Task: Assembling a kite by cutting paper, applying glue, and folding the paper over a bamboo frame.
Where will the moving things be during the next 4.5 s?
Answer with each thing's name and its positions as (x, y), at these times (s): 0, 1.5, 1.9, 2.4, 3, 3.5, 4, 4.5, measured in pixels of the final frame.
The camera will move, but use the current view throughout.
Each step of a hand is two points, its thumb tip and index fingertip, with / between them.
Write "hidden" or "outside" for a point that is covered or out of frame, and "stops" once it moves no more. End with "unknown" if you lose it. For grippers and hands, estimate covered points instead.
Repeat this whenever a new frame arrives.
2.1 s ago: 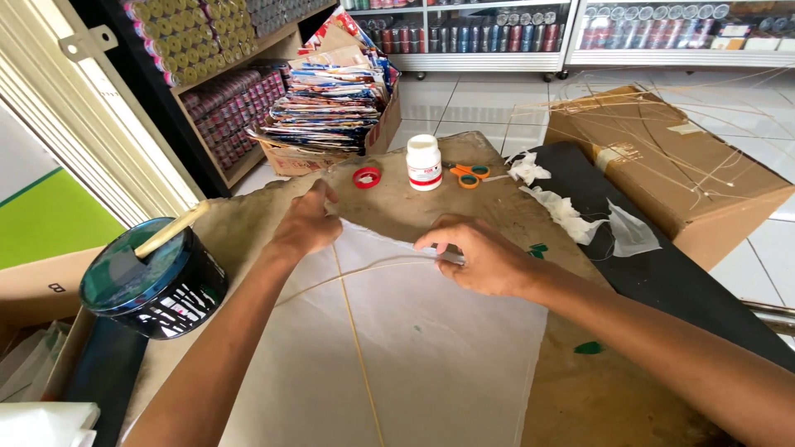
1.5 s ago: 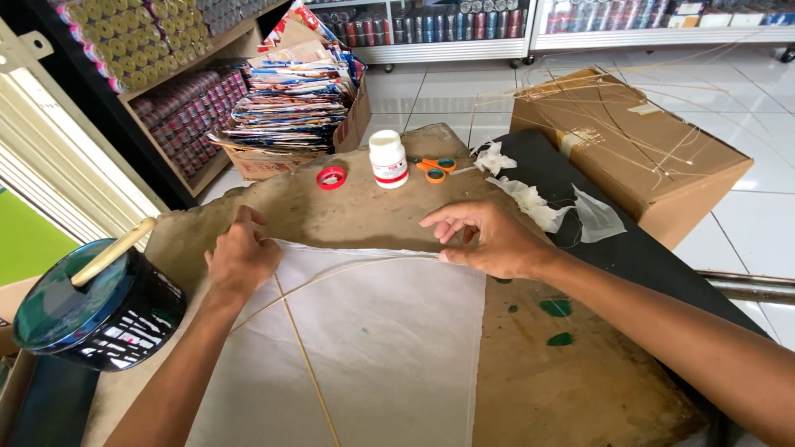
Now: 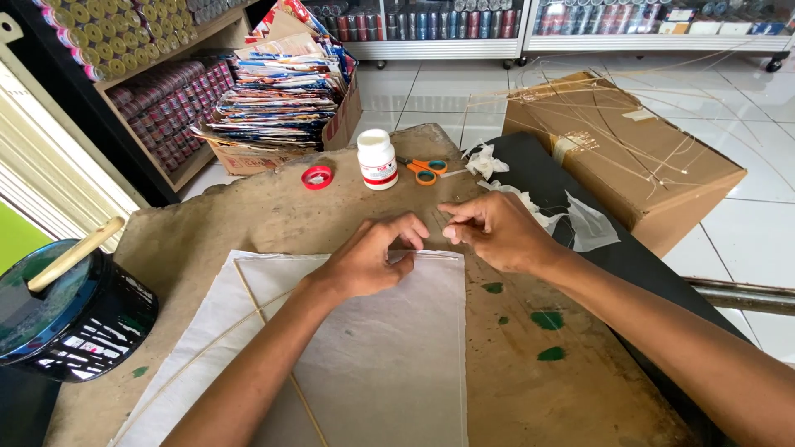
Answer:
left hand: (411, 259)/(422, 243) (412, 254)/(422, 237) (406, 256)/(412, 239) (405, 257)/(414, 237) (404, 254)/(411, 236) (402, 253)/(412, 236) (398, 262)/(409, 233) (416, 271)/(416, 231)
right hand: (453, 231)/(441, 223) (445, 257)/(425, 215) (437, 254)/(423, 230) (444, 247)/(425, 214) (445, 243)/(426, 212) (443, 256)/(427, 212) (444, 256)/(429, 211) (440, 264)/(429, 214)

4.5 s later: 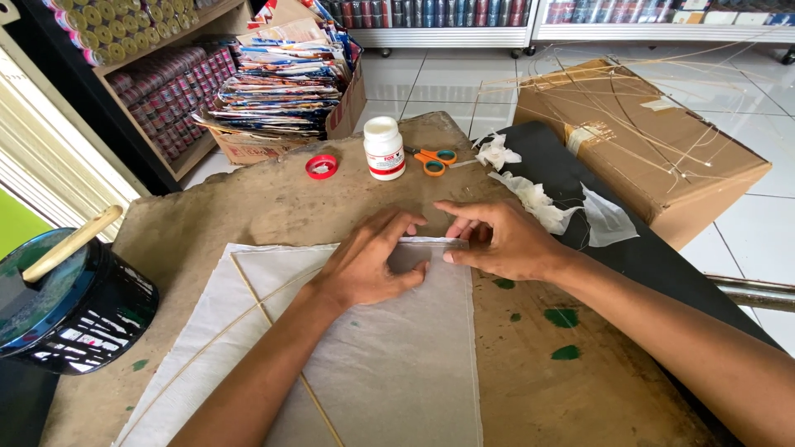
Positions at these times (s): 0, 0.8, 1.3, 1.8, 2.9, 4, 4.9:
left hand: (425, 266)/(426, 224) (410, 249)/(419, 229) (409, 247)/(419, 233) (408, 249)/(415, 238) (403, 252)/(423, 254) (403, 252)/(425, 257) (400, 253)/(437, 250)
right hand: (450, 259)/(439, 206) (450, 254)/(437, 208) (454, 251)/(435, 207) (455, 254)/(434, 211) (464, 256)/(433, 217) (478, 239)/(430, 205) (475, 252)/(429, 208)

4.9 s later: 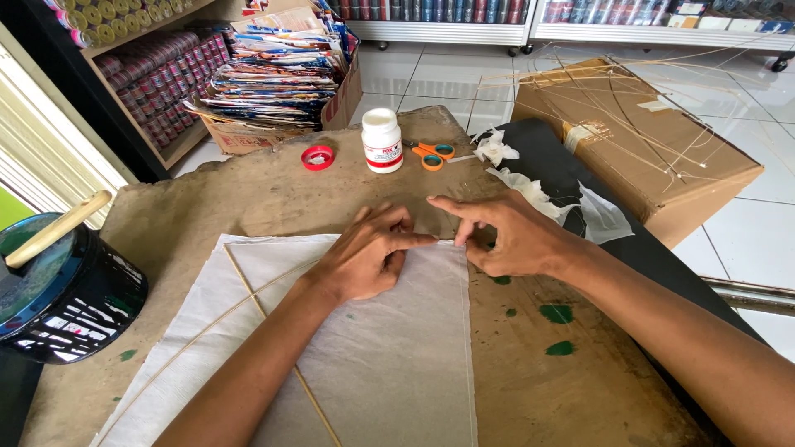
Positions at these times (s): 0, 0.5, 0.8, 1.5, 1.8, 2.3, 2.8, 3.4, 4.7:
left hand: (398, 246)/(435, 243) (400, 246)/(440, 244) (402, 248)/(440, 247) (404, 247)/(407, 239) (391, 250)/(402, 227) (354, 249)/(372, 231) (336, 249)/(345, 238) (334, 250)/(332, 240) (328, 251)/(338, 244)
right hand: (474, 246)/(429, 201) (475, 245)/(430, 203) (475, 242)/(431, 197) (464, 253)/(420, 204) (440, 251)/(416, 198) (403, 251)/(390, 192) (385, 250)/(365, 196) (387, 244)/(354, 206) (383, 246)/(355, 213)

